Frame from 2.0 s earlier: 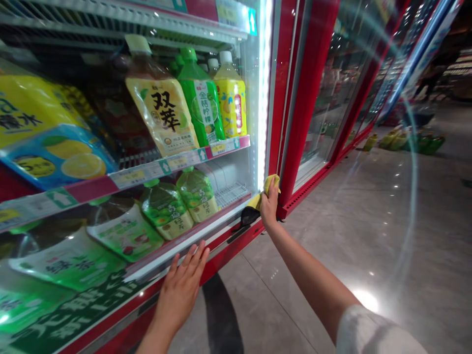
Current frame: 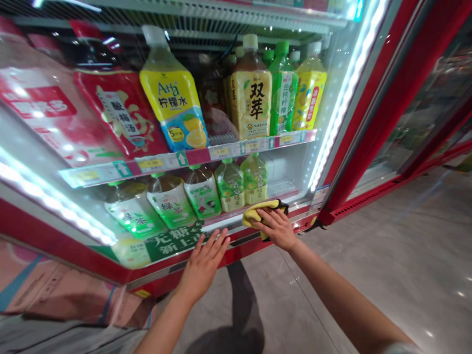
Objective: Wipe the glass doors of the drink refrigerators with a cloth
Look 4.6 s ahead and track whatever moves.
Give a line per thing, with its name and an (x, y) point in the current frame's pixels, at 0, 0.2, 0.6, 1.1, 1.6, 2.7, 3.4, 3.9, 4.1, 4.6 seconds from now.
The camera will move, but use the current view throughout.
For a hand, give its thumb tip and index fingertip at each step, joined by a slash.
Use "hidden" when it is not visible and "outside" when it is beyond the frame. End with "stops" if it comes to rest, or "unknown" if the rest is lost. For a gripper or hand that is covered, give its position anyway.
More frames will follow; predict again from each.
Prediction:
yellow and black cleaning cloth: (264, 213) (269, 202) (257, 216) (229, 225) (187, 234) (156, 282) (126, 260) (158, 253) (162, 266) (189, 249)
left hand: (213, 259)/(230, 239) (205, 264)/(222, 244) (190, 275)/(209, 252) (166, 288)/(183, 262) (144, 302)/(157, 274) outside/(121, 319) outside/(126, 322) (117, 345)/(128, 309) (124, 327)/(128, 291) (138, 308)/(145, 271)
right hand: (261, 222)/(249, 220) (264, 207)/(256, 200) (249, 223)/(239, 223) (225, 228)/(214, 225) (178, 246)/(169, 245) (141, 302)/(143, 301) (107, 294)/(100, 292) (152, 280)/(147, 280) (146, 288)/(142, 288) (182, 267)/(181, 267)

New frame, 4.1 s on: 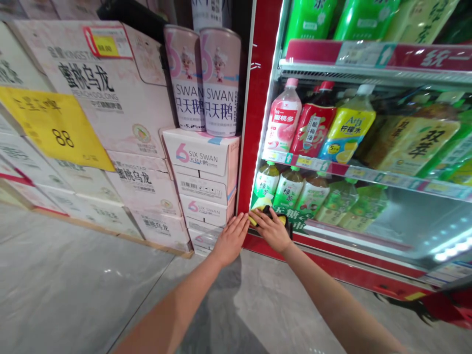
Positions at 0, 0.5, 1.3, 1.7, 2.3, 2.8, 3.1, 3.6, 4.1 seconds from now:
yellow and black cleaning cloth: (268, 218) (290, 219) (322, 228) (330, 229) (367, 226) (386, 237) (411, 234) (435, 242) (436, 241)
left hand: (240, 237)/(250, 219) (250, 233)/(264, 215) (279, 225)/(297, 213) (285, 225)/(303, 212) (302, 229)/(328, 221) (319, 236)/(347, 228) (334, 237)/(364, 229) (339, 235)/(368, 224) (337, 234)/(369, 225)
right hand: (257, 225)/(253, 224) (282, 227)/(279, 227) (313, 232)/(310, 232) (323, 233)/(318, 231) (358, 233)/(350, 221) (379, 242)/(370, 227) (405, 240)/(409, 223) (440, 249)/outside (445, 244)/outside

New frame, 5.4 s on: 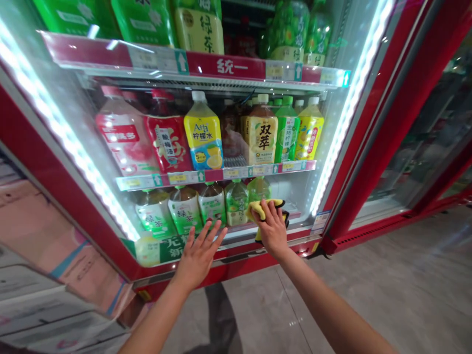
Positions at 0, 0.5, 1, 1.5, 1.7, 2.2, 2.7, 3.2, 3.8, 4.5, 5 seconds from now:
yellow and black cleaning cloth: (267, 214) (244, 224) (223, 227) (201, 218) (159, 212) (123, 236) (117, 238) (148, 259) (128, 240) (192, 203) (213, 213)
left hand: (213, 249)/(227, 230) (179, 258)/(193, 236) (155, 268)/(171, 244) (145, 275)/(156, 249) (143, 276)/(154, 249) (132, 286)/(130, 259) (131, 293)/(138, 269) (99, 321)/(112, 289) (111, 306)/(118, 277) (123, 275)/(115, 250) (153, 261)/(150, 234)
right hand: (264, 219)/(253, 206) (238, 232)/(224, 225) (217, 234)/(202, 228) (191, 227)/(174, 226) (154, 226)/(136, 227) (122, 250)/(117, 249) (98, 256)/(92, 256) (130, 282)/(124, 283) (117, 260)/(103, 261) (180, 219)/(161, 214) (200, 220)/(185, 217)

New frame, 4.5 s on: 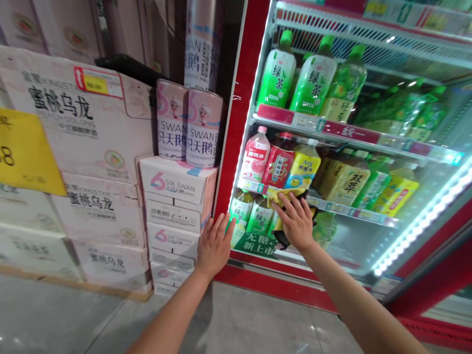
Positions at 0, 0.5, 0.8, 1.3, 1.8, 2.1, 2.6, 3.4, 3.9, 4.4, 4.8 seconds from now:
yellow and black cleaning cloth: (290, 208) (301, 222) (316, 203) (336, 215) (374, 215) (351, 229) (401, 218) (425, 220) (434, 214) (410, 212) (413, 211)
left hand: (227, 238)/(236, 219) (241, 238)/(250, 218) (252, 241)/(264, 224) (268, 242)/(281, 228) (297, 242)/(315, 229) (319, 241)/(339, 230) (349, 225)/(377, 221) (353, 221)/(372, 212) (353, 221)/(377, 211) (316, 224)/(340, 210) (313, 227)/(336, 213)
right hand: (277, 216)/(267, 207) (288, 223)/(278, 216) (307, 209)/(297, 200) (319, 226)/(320, 214) (352, 221)/(358, 210) (339, 232)/(334, 225) (383, 225)/(388, 212) (421, 229)/(429, 217) (417, 216)/(438, 206) (393, 215)/(403, 201) (397, 213)/(409, 200)

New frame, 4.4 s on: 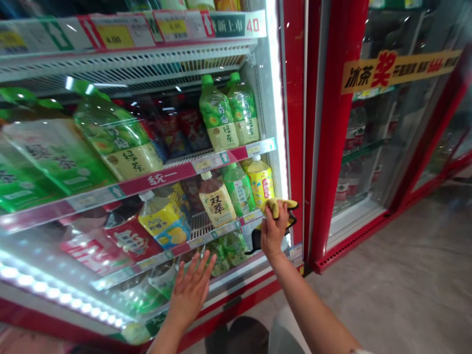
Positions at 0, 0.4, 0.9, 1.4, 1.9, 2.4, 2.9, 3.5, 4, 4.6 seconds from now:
yellow and black cleaning cloth: (274, 215) (272, 217) (244, 238) (208, 259) (168, 272) (138, 274) (113, 284) (27, 333) outside (127, 324)
left hand: (211, 278)/(217, 259) (210, 282)/(214, 265) (187, 300)/(178, 285) (169, 317)/(154, 301) (154, 331)/(135, 314) (141, 339)/(119, 324) (120, 353)/(87, 344) outside/(85, 349) outside outside
right hand: (267, 222)/(265, 210) (266, 223)/(266, 209) (235, 247)/(231, 233) (197, 270)/(186, 268) (154, 290)/(154, 293) (130, 292)/(118, 293) (107, 310)/(106, 310) outside outside outside

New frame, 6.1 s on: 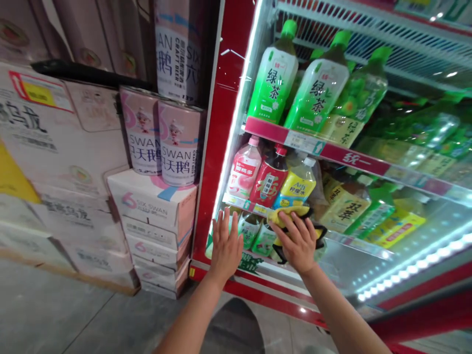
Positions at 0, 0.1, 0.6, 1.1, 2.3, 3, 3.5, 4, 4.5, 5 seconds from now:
yellow and black cleaning cloth: (296, 226) (281, 238) (297, 236) (317, 235) (405, 261) (449, 250) (450, 251) outside (446, 231) (419, 235)
left hand: (240, 234)/(236, 214) (245, 235)/(242, 215) (262, 235)/(265, 216) (279, 238)/(283, 219) (315, 253)/(337, 243) (365, 259)/(407, 257) (363, 256)/(405, 251) (359, 256)/(400, 251) (348, 241)/(381, 229) (332, 237)/(359, 220)
right hand: (276, 233)/(265, 226) (269, 243)/(260, 237) (281, 240)/(274, 235) (304, 243)/(296, 239) (397, 258)/(409, 245) (447, 257)/(462, 242) (446, 253)/(466, 238) (458, 234)/outside (430, 227)/(439, 212) (404, 229)/(406, 214)

